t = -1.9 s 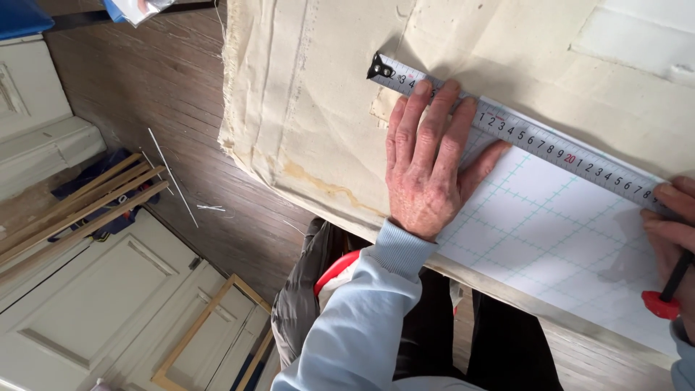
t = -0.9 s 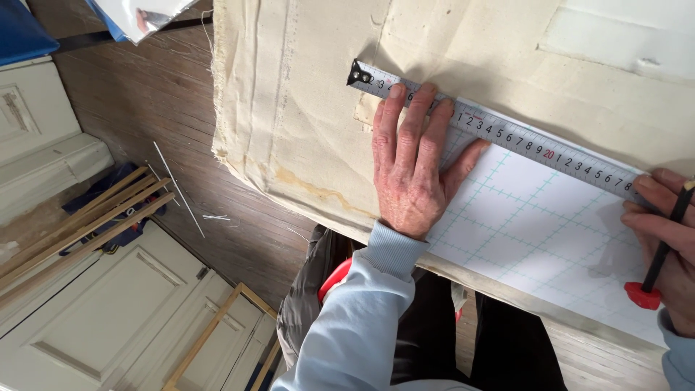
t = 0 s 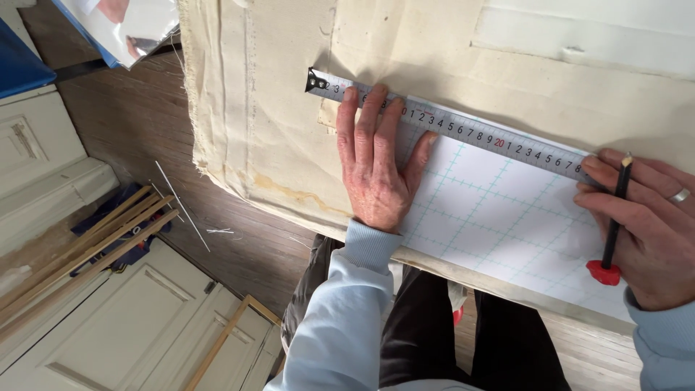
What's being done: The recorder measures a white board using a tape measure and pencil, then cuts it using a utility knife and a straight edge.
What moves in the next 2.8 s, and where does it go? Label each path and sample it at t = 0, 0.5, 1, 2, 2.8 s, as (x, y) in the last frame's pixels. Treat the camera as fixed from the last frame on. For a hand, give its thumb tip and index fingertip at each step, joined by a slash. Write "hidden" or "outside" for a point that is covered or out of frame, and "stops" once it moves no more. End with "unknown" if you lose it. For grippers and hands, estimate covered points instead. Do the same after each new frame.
steel tape measure with blue case: (584, 169) (596, 169) (614, 173) (603, 174) (623, 182)
black pencil with red cap: (615, 218) (622, 219) outside outside outside
left hand: (435, 133)/(397, 100) (437, 131)/(403, 98) (446, 130)/(412, 97) (440, 131)/(411, 97) (453, 132)/(423, 101)
right hand: (582, 189)/(593, 194) (585, 189)/(596, 195) outside outside outside

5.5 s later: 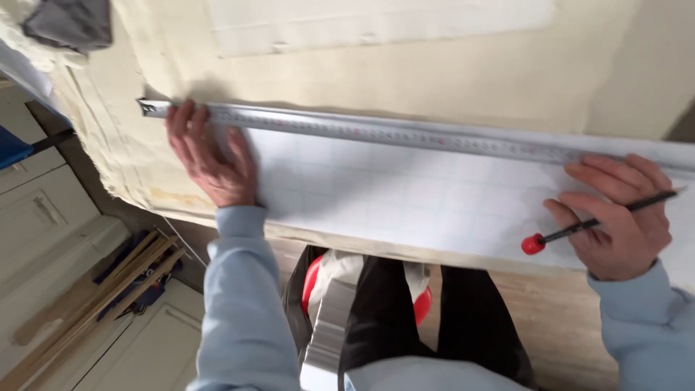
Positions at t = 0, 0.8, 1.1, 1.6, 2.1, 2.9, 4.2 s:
steel tape measure with blue case: (358, 131) (319, 138) (307, 136) (326, 138) (325, 130) (330, 126) (326, 123)
black pencil with red cap: (599, 220) hidden hidden (457, 181) (460, 170) (468, 165) (486, 160)
left hand: (227, 125)/(205, 108) (233, 130)/(190, 111) (231, 129)/(186, 110) (205, 133)/(174, 112) (205, 122)/(174, 105) (204, 120)/(172, 100) (390, 146)/(401, 124)

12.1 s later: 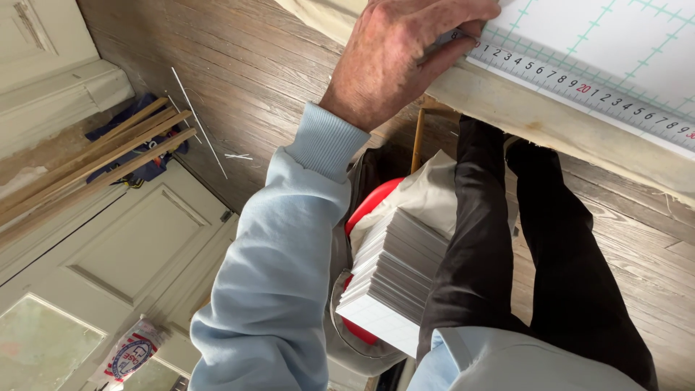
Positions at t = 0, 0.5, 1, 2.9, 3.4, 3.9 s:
steel tape measure with blue case: (679, 129) (690, 137) (668, 111) (676, 112) (653, 98) (652, 95)
left hand: (476, 46)/(487, 12) (476, 48)/(492, 9) (463, 30)/outside (450, 21)/outside (434, 12)/outside (428, 10)/outside

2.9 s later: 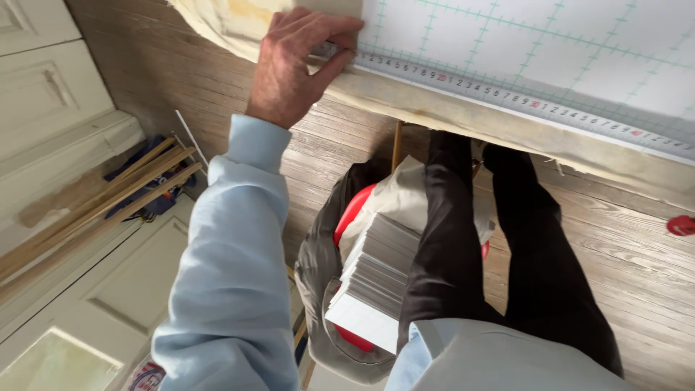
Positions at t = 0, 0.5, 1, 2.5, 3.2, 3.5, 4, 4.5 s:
steel tape measure with blue case: (534, 105) (519, 96) (516, 93) (497, 104) (492, 95) stops
black pencil with red cap: hidden outside (671, 145) (643, 155) (649, 142) outside (648, 197) (659, 184)
left hand: (347, 54)/(352, 25) (333, 49)/(342, 26) (327, 48)/(334, 23) (337, 58)/(340, 34) (531, 161)/(571, 121) stops

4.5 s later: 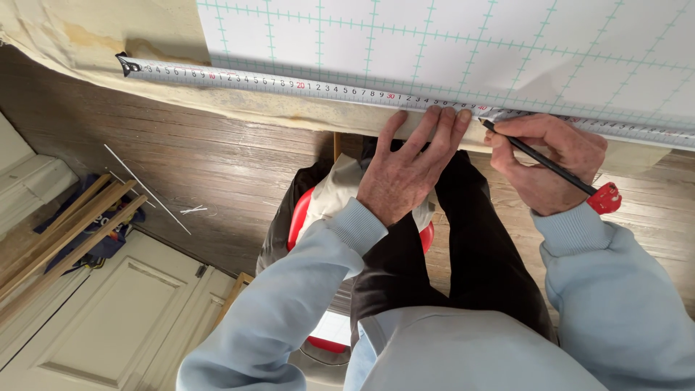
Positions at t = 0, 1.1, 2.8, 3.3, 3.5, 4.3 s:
steel tape measure with blue case: (391, 97) (390, 97) hidden outside hidden hidden
black pencil with red cap: (546, 162) (548, 160) hidden outside outside hidden

